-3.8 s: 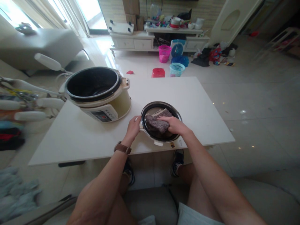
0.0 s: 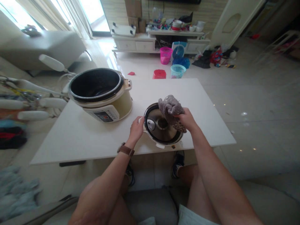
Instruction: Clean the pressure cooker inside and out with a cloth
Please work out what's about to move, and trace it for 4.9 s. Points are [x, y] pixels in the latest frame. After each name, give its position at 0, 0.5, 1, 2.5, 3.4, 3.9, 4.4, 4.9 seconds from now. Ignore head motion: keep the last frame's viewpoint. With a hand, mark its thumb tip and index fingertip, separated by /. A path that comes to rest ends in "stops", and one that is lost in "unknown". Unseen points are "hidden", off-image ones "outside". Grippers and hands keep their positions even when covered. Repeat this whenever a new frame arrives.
grey-brown cloth: [172, 111] [160, 132] [159, 133] [161, 116] [158, 116] [153, 118] [160, 117] [158, 119]
right hand: [171, 115]/[169, 113] [168, 135]/[159, 132] [167, 135]/[160, 136] [163, 119]/[160, 115] [160, 122]/[159, 117] [159, 125]/[152, 118] [166, 124]/[163, 119] [163, 126]/[158, 122]

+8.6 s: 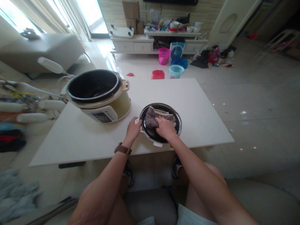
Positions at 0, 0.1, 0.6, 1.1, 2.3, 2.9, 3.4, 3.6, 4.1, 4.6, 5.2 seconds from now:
grey-brown cloth: [154, 118] [154, 118] [153, 118] [153, 118] [153, 118] [155, 117] [156, 116] [155, 116] [170, 105] [156, 116] [157, 115]
right hand: [157, 127]/[155, 121] [157, 126]/[155, 121] [156, 126]/[155, 121] [156, 126]/[155, 121] [156, 126]/[155, 122] [160, 125]/[158, 120] [162, 123]/[156, 117] [161, 124]/[158, 121] [169, 109]/[168, 104] [159, 126]/[153, 116] [161, 124]/[158, 119]

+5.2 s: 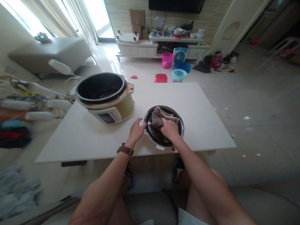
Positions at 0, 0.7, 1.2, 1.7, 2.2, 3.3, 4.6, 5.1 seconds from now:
right hand: [163, 127]/[161, 121] [161, 126]/[158, 120] [161, 128]/[158, 121] [160, 127]/[157, 121] [160, 128]/[157, 122] [158, 127]/[156, 123] stops

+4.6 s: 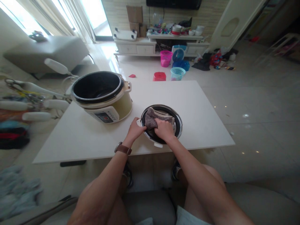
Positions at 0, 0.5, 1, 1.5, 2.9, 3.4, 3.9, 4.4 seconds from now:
right hand: [157, 127]/[155, 124] [156, 127]/[154, 123] [155, 127]/[154, 123] [155, 127]/[154, 123] [154, 127]/[154, 123] [155, 128]/[154, 124] [156, 126]/[153, 118] [159, 124]/[157, 119]

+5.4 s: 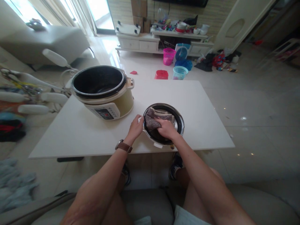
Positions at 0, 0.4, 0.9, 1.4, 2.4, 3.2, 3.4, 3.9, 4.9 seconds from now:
right hand: [159, 128]/[152, 119] [159, 128]/[152, 119] [162, 127]/[155, 121] [162, 124]/[157, 119] [162, 124]/[160, 118] [163, 125]/[160, 118] [165, 124]/[163, 121] [160, 128]/[153, 124] [163, 126]/[160, 122]

